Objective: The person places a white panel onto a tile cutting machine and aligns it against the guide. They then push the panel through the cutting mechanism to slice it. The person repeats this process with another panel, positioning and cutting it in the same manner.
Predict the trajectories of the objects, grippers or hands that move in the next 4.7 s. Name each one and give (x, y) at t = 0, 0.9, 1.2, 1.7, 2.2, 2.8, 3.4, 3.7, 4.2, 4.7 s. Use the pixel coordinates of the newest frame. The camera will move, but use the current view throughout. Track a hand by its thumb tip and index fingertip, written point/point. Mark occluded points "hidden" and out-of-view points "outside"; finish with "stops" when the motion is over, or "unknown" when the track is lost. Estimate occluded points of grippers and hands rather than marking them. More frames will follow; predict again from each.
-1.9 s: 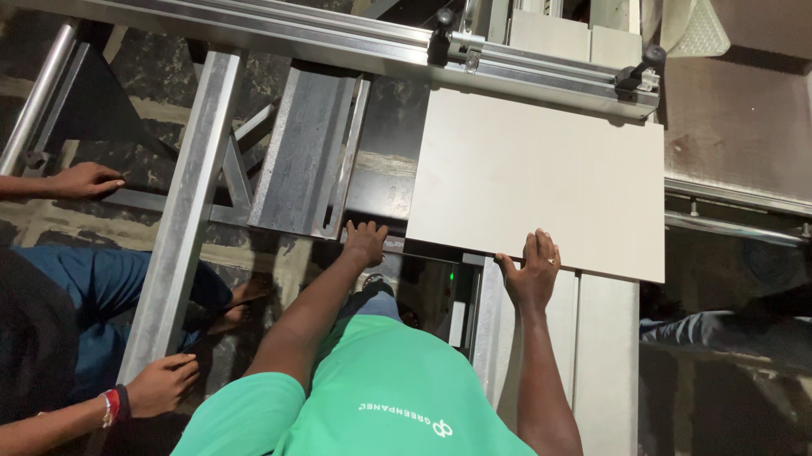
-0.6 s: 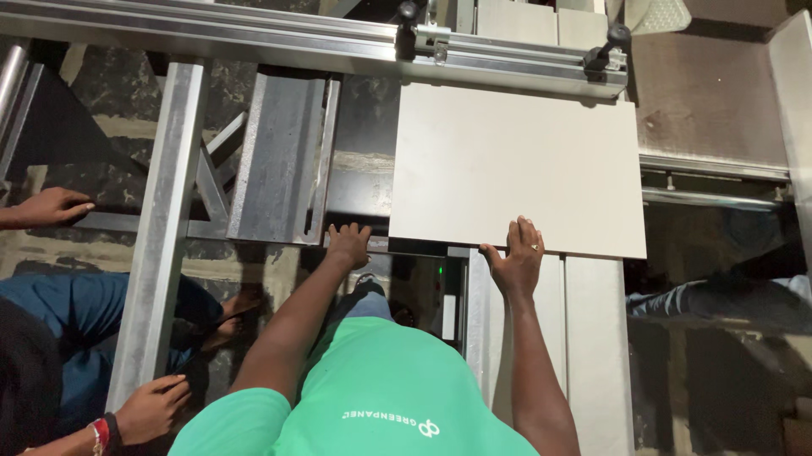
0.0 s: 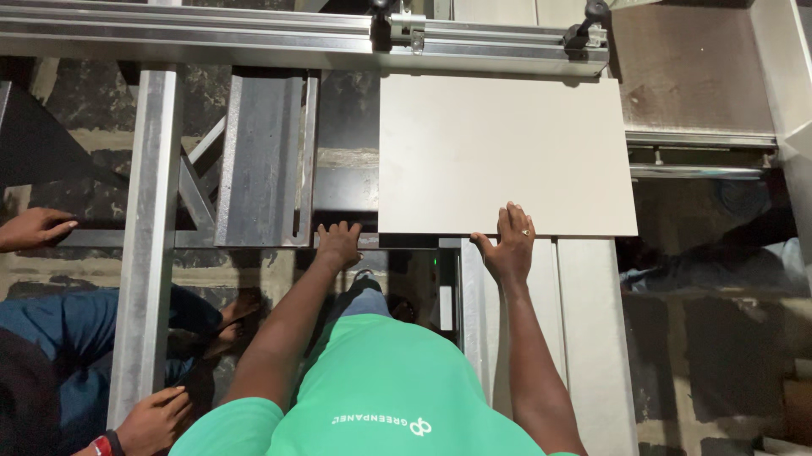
left hand: (362, 257)/(356, 226) (363, 257)/(356, 227) (362, 257)/(356, 227) (361, 258)/(355, 227) (360, 258)/(355, 226) (375, 210)/(367, 206) (387, 217)/(388, 221) (388, 220)/(388, 223) (388, 223)/(386, 226) (390, 227)/(388, 228)
right hand: (470, 234)/(503, 209) (470, 235)/(503, 209) (470, 234)/(503, 209) (472, 233)/(504, 209) (471, 234)/(505, 209) (452, 237)/(477, 208) (435, 235)/(453, 213) (436, 236)/(453, 215) stops

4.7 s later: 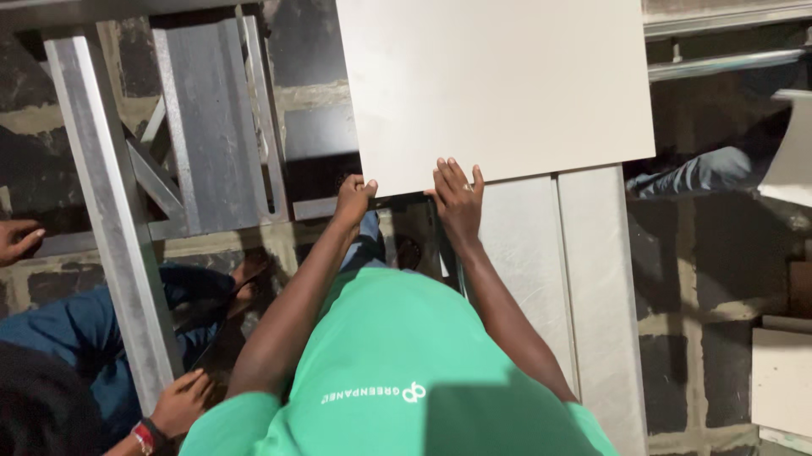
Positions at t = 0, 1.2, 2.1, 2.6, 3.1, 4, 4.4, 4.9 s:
white rectangular panel: (496, 76) (500, 67) (495, 77) (495, 79) (491, 78) (481, 90) (472, 101) (476, 87)
left hand: (375, 179)/(372, 180) (376, 160)/(382, 162) (375, 168)/(380, 169) (373, 170)/(378, 174) (375, 176)/(379, 178) (369, 190)/(371, 187) (355, 196)/(358, 193) (362, 180)/(362, 175)
right hand: (429, 188)/(435, 170) (461, 178)/(483, 155) (465, 183)/(486, 158) (460, 185)/(482, 160) (460, 190)/(484, 165) (455, 200)/(477, 171) (454, 206)/(471, 178) (460, 194)/(481, 165)

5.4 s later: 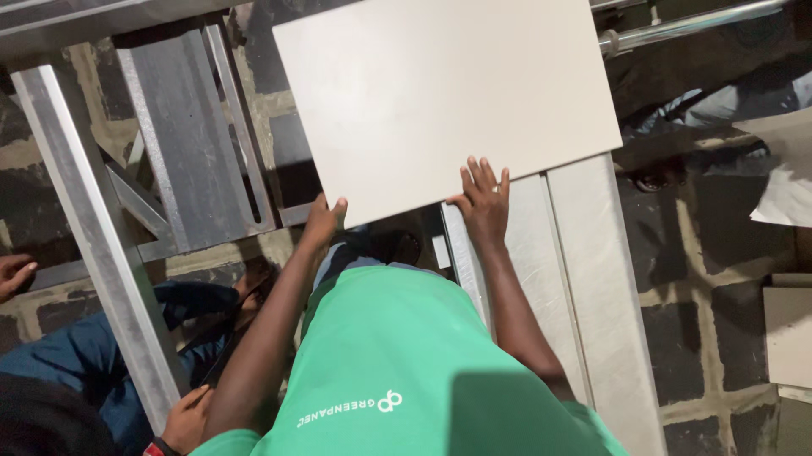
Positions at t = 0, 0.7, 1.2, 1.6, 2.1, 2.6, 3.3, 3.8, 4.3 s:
white rectangular panel: (448, 92) (440, 121) (456, 74) (463, 72) (462, 73) (464, 67) (471, 79) stops
left hand: (345, 197)/(342, 192) (339, 228)/(333, 218) (345, 179)/(342, 173) (340, 181)/(341, 181) (337, 182)/(336, 192) (345, 173)/(347, 171) (359, 180)/(365, 185) (338, 170)/(343, 175) (350, 180)/(364, 182)
right hand: (448, 198)/(462, 170) (445, 230)/(458, 205) (460, 188)/(477, 158) (461, 183)/(479, 154) (461, 184)/(481, 153) (414, 202)/(423, 168) (412, 208)/(419, 172) (412, 207)/(422, 170) (406, 208)/(416, 171)

